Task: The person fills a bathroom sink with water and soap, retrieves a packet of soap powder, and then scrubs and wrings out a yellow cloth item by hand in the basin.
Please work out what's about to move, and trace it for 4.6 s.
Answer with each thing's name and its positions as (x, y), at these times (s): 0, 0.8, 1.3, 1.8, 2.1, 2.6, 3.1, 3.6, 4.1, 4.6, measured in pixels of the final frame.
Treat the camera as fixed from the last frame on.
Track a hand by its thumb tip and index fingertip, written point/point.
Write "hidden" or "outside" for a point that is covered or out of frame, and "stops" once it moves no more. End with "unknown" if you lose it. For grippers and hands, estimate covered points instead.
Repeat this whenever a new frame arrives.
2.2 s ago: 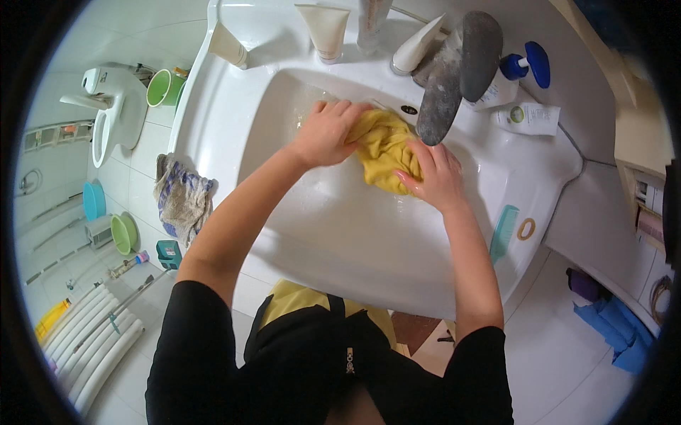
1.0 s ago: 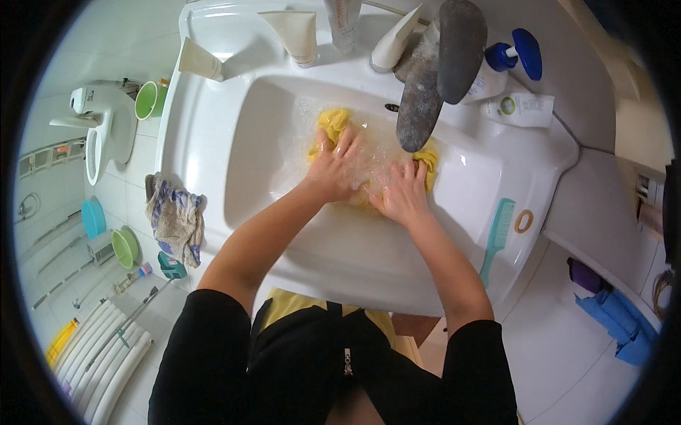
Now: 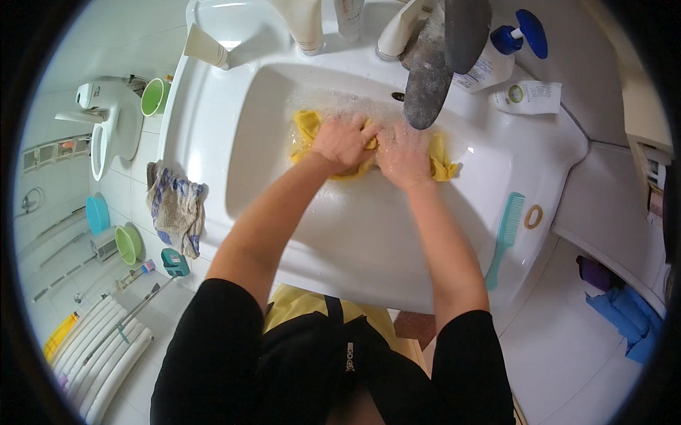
yellow knit garment: (370, 149) (350, 136) (358, 134) (346, 134) (350, 181) (385, 184) (367, 160) (352, 181) (378, 205) (362, 160)
left hand: (369, 149)/(376, 125) (366, 191)/(361, 166) (382, 192)/(372, 164) (334, 158)/(350, 155) (305, 150)/(340, 136) (352, 160)/(372, 167) (331, 134)/(319, 112) (344, 130)/(360, 131) (368, 160)/(383, 175) (330, 117)/(326, 96)
right hand: (385, 147)/(382, 136) (395, 181)/(400, 146) (394, 201)/(407, 162) (363, 147)/(404, 112) (383, 212)/(378, 179) (354, 195)/(369, 176) (405, 140)/(423, 128) (337, 191)/(357, 146) (390, 162)/(393, 165) (406, 143)/(425, 125)

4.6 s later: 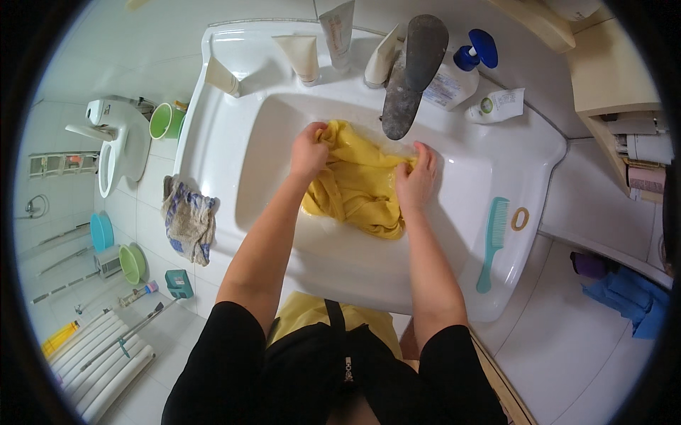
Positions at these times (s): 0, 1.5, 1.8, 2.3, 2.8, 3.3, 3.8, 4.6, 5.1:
yellow knit garment: (359, 181) (357, 192) (371, 207) (359, 189) (371, 208) (373, 180) (354, 197) (359, 180) (366, 192)
left hand: (330, 143)/(326, 124) (338, 149)/(354, 151) (348, 184)/(358, 179) (338, 159)/(327, 135) (346, 159)/(353, 166) (342, 147)/(338, 139) (343, 147)/(360, 148) (343, 156)/(336, 143) (345, 155)/(343, 142)
right hand: (397, 164)/(414, 146) (321, 198)/(341, 166) (342, 186)/(352, 183) (385, 178)/(389, 162) (338, 179)/(351, 165) (410, 150)/(417, 149) (340, 180)/(349, 158) (387, 171)/(395, 159) (390, 171)/(401, 152)

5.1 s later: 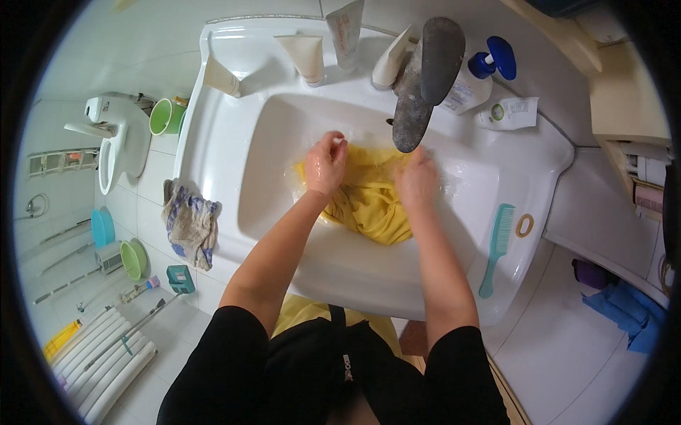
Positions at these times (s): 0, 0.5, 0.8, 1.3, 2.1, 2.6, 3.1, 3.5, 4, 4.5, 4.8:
yellow knit garment: (367, 193) (379, 204) (393, 208) (363, 192) outside (381, 207) (415, 393) (368, 219) (293, 163) (372, 182) (361, 189)
left hand: (345, 156)/(343, 141) (329, 180)/(334, 165) (302, 161)/(322, 147) (292, 176)/(301, 158) unknown
right hand: (391, 171)/(403, 151) (437, 196)/(445, 190) (473, 217)/(478, 198) (428, 220)/(435, 210) unknown

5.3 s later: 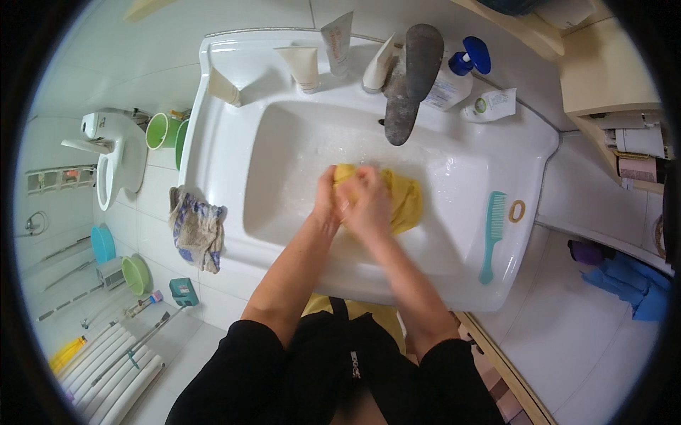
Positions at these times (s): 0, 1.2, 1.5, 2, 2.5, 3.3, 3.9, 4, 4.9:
yellow knit garment: (381, 199) (363, 203) (347, 201) (327, 168) (333, 159) (324, 167) (336, 167) (339, 166) (350, 170)
left hand: (341, 166)/(359, 169) (318, 179)/(336, 176) (305, 170)/(332, 163) (254, 150)/(244, 142) (319, 187)/(318, 182) (323, 151)/(335, 144) (330, 174)/(335, 179) (331, 174)/(335, 179) (339, 138)/(369, 131)
right hand: (341, 185)/(349, 182) (345, 186)/(349, 188) (352, 170)/(341, 182) (375, 196)/(392, 166) (387, 191)/(390, 164) (318, 196)/(328, 166) (384, 215)/(382, 172) (385, 209)/(389, 167) (369, 215)/(380, 191)

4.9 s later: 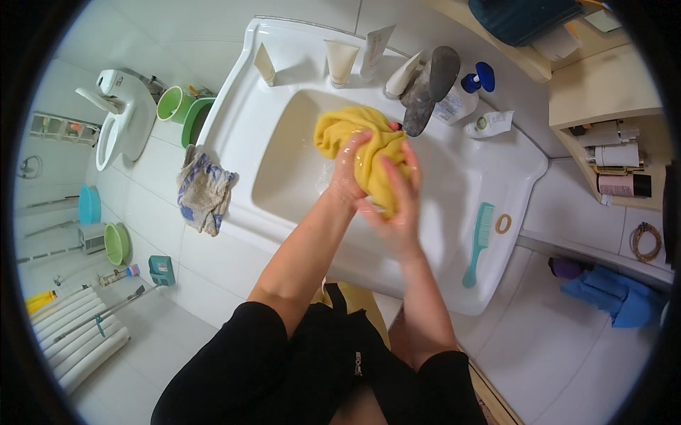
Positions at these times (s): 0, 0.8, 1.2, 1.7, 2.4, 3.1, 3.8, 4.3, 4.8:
yellow knit garment: (367, 154) (378, 178) (372, 172) (366, 185) (402, 203) (361, 164) (376, 184) (388, 190) (373, 179)
left hand: (361, 127)/(387, 127) (337, 181)/(331, 179) (325, 155)/(312, 143) (325, 148)/(342, 153) (397, 170)/(398, 177) (324, 185)/(320, 162) (332, 162)/(369, 177) (351, 155)/(377, 151) (338, 143)/(372, 141)
right hand: (379, 193)/(392, 174) (396, 192)/(413, 173) (364, 193)/(383, 158) (380, 204)/(380, 163) (400, 180)/(411, 168) (372, 192)/(385, 157) (402, 199)/(377, 188) (423, 213)/(427, 191) (403, 191)/(390, 178)

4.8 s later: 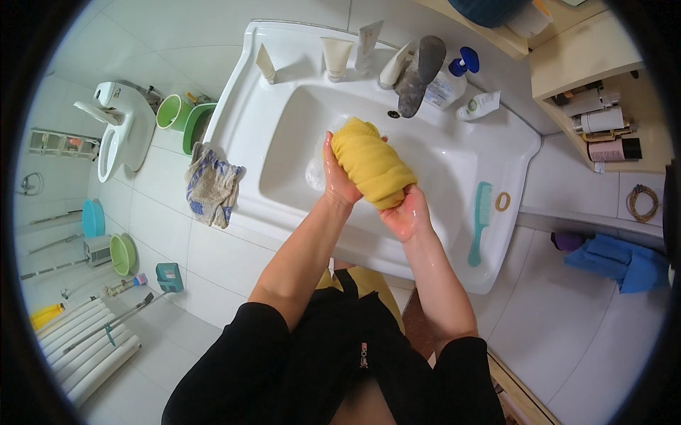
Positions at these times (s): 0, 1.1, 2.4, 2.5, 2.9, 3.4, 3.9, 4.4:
yellow knit garment: (372, 164) (357, 147) (341, 164) (352, 169) (368, 197) (376, 208) (345, 166) (353, 158)
left hand: (337, 132)/(369, 128) (350, 115)/(358, 118) (344, 141)/(352, 141) (356, 144)/(365, 148) (386, 180)/(393, 184) (402, 190)/(401, 173) (325, 134)/(338, 134) (356, 148)/(349, 128)
right hand: (402, 174)/(389, 162) (367, 178)/(357, 168) (363, 191)/(353, 182) (389, 160)/(370, 159) (383, 152)/(382, 142) (370, 146)/(379, 150) (391, 193)/(395, 145) (401, 157)/(404, 150)

